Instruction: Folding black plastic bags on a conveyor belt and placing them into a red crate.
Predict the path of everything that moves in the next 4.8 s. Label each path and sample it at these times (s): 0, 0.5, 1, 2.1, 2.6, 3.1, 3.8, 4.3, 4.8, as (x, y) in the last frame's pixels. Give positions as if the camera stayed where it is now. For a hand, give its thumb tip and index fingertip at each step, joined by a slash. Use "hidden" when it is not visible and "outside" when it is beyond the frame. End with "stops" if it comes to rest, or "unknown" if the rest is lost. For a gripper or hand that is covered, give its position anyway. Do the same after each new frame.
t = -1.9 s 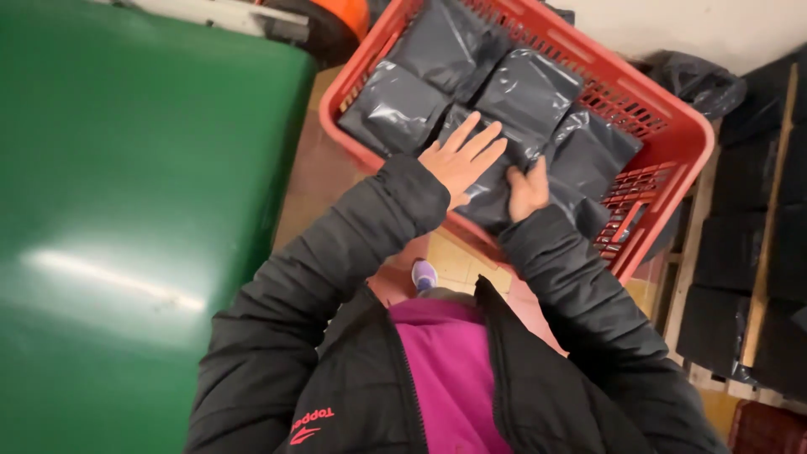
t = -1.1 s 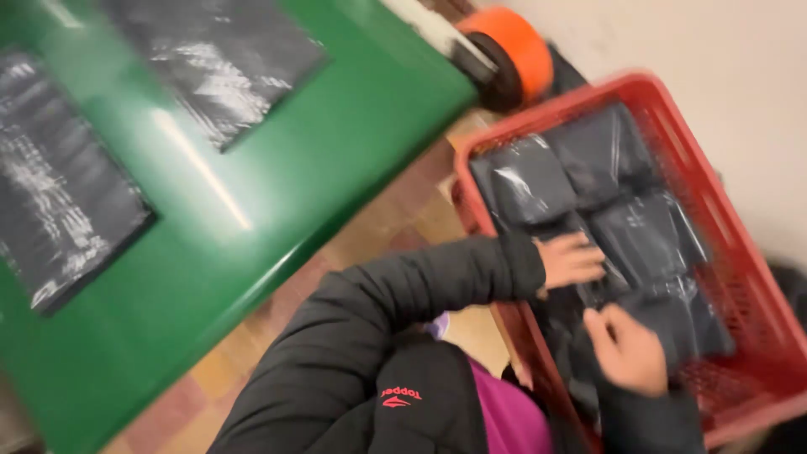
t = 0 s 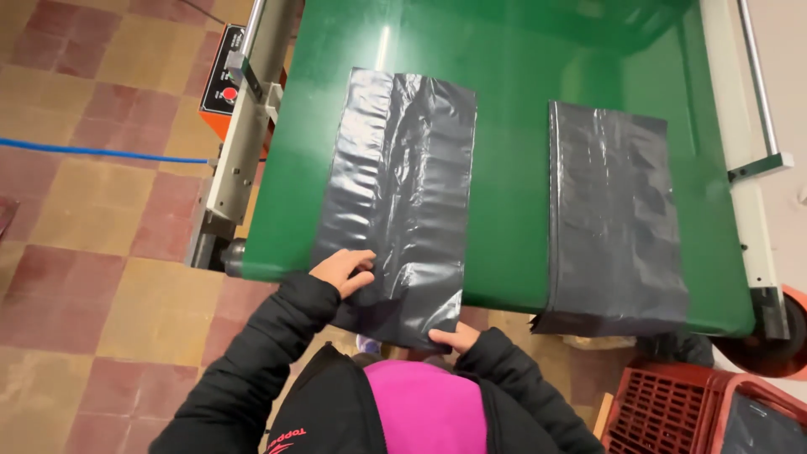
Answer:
black plastic bag: (397, 208) (403, 150) (413, 139) (416, 161) (404, 196) (406, 204) (448, 218) (448, 211) (448, 211)
left hand: (369, 278)/(371, 255) (311, 155)/(339, 177) (341, 183)/(329, 183) (374, 168)/(363, 156) (310, 177)/(354, 186) (354, 238)/(354, 235) (417, 205)/(402, 201) (544, 311)/(571, 307) (616, 300)/(634, 296)
right hand: (435, 330)/(424, 325) (481, 95)/(445, 98) (464, 210)/(478, 203) (438, 139)/(442, 120) (448, 220)/(442, 214) (411, 247)/(402, 222) (454, 243)/(448, 231) (551, 335)/(543, 323) (648, 344)/(665, 332)

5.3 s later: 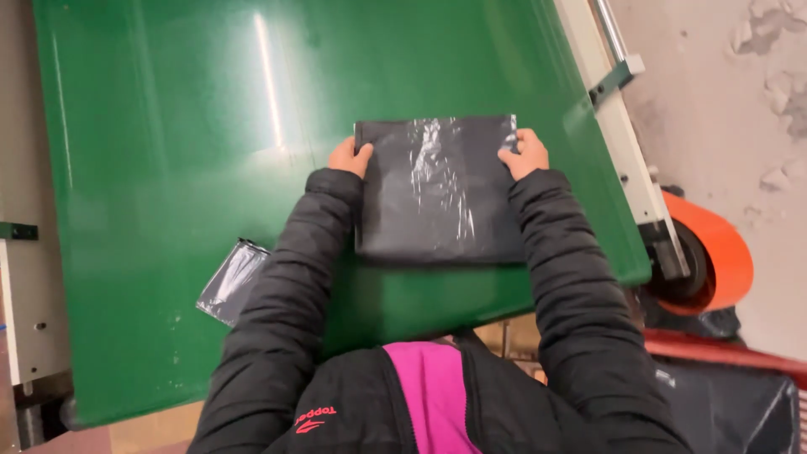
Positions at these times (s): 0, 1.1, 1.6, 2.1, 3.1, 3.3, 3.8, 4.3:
black plastic bag: (235, 282) (235, 282) (235, 282) (235, 282) (224, 288) (245, 262) (266, 247) (380, 376)
black plastic bag: (438, 189) (426, 224) (439, 235) (453, 252) (360, 256) (301, 278) (323, 268) (376, 373)
left hand: (372, 144)/(367, 141) (322, 187)/(374, 187) (384, 276)/(387, 263) (444, 259)/(444, 267) (277, 277)/(268, 270) (225, 284)/(213, 279) (258, 268)/(235, 259) (358, 396)/(366, 379)
right hand: (500, 151)/(511, 133) (491, 213)/(484, 205) (486, 267)/(479, 253) (450, 309)/(435, 297) (351, 289)/(360, 260) (285, 307)/(293, 278) (303, 290)/(322, 263) (373, 432)/(417, 366)

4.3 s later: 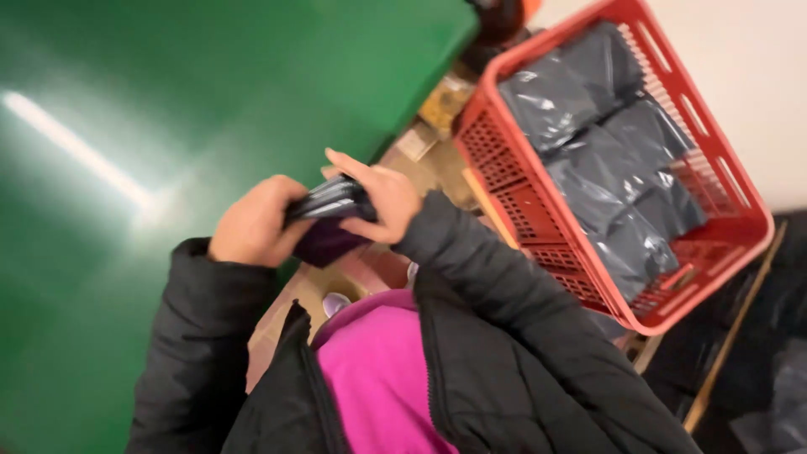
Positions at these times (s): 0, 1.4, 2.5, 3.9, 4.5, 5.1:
black plastic bag: hidden hidden (92, 295) (113, 251) (103, 253) (139, 282)
left hand: (308, 219)/(299, 195) (585, 110)/(613, 61) (296, 280)/(255, 268) (46, 311)/(37, 310) (20, 315)/outside (59, 356)/(98, 311)
right hand: (343, 237)/(331, 153) (601, 145)/(611, 113) (399, 190)/(384, 187) (124, 153)/(136, 172) (106, 174)/(86, 155) (170, 257)/(152, 262)

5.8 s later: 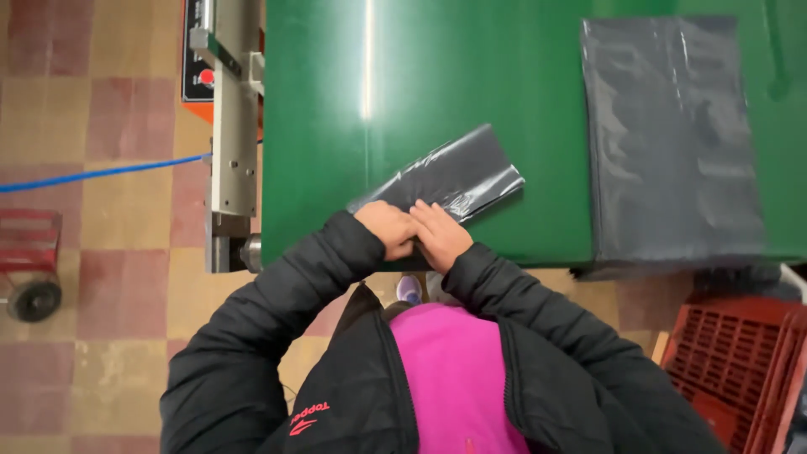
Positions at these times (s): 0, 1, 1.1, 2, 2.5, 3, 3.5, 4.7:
black plastic bag: (441, 187) (467, 177) (471, 170) stops
black plastic bag: (672, 145) (672, 145) (672, 145) (658, 164) (617, 158) (620, 156) (618, 188) (637, 208)
left hand: (402, 238)/(395, 232) (516, 233)/(523, 201) (551, 269)/(581, 243) (649, 94)/(654, 83) (576, 88)/(562, 80) (633, 138)/(627, 125) (542, 126)/(555, 136) (668, 166)/(644, 198)
right hand: (421, 238)/(409, 217) (561, 288)/(556, 276) (581, 283)/(584, 263) (766, 187)/(780, 164) (724, 104)/(762, 72) (696, 107)/(705, 94) (709, 224)/(708, 215) (641, 257)/(638, 250)

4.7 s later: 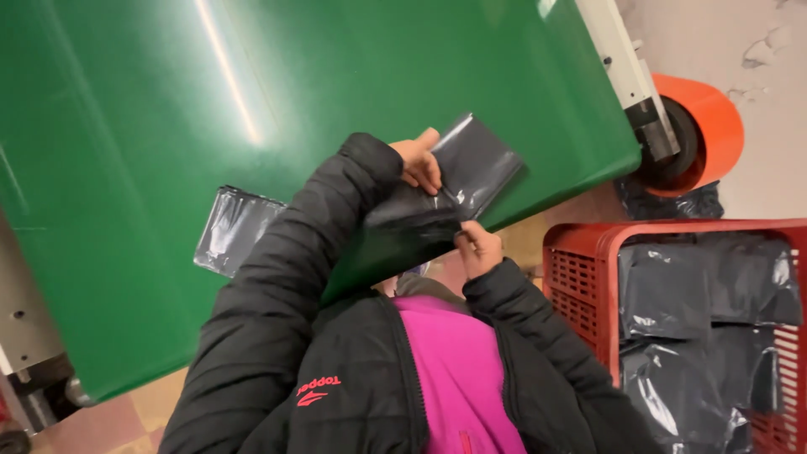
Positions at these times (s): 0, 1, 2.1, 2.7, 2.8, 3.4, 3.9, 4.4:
black plastic bag: (237, 232) (300, 298) (275, 254) (300, 209) (304, 209) (290, 234) (303, 214) (304, 218)
black plastic bag: (454, 180) (495, 200) (459, 114) (394, 120) (394, 124) (271, 207) (268, 218) (301, 217)
left hand: (437, 144)/(434, 180) (272, 291)/(258, 276) (235, 270)/(222, 235) (253, 207)/(241, 196) (259, 206)/(248, 195) (259, 212)/(258, 210) (281, 213)/(244, 187) (296, 194)/(262, 166)
right hand: (460, 235)/(457, 228) (505, 216)/(500, 226) (497, 126)/(474, 92) (433, 119)/(437, 99) (432, 120)/(438, 95) (321, 202)/(318, 165) (333, 213)/(352, 171) (332, 224)/(349, 189)

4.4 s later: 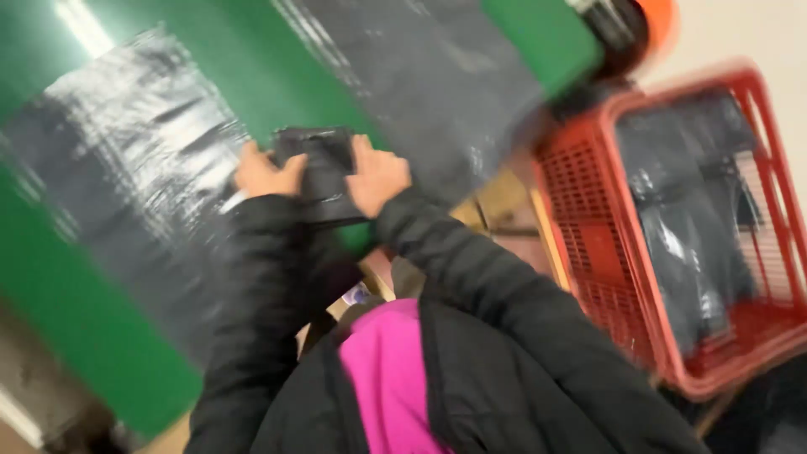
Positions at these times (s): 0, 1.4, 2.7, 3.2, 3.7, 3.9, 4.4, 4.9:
black plastic bag: (145, 189) (145, 189) (152, 197) (162, 188) (178, 235) (176, 245) (187, 242) (159, 261)
left hand: (302, 159)/(259, 142) (290, 307)/(276, 312) (39, 239)/(24, 232) (92, 203)/(50, 195) (59, 270)/(118, 223) (58, 295)/(94, 264) outside (30, 292)/(12, 285)

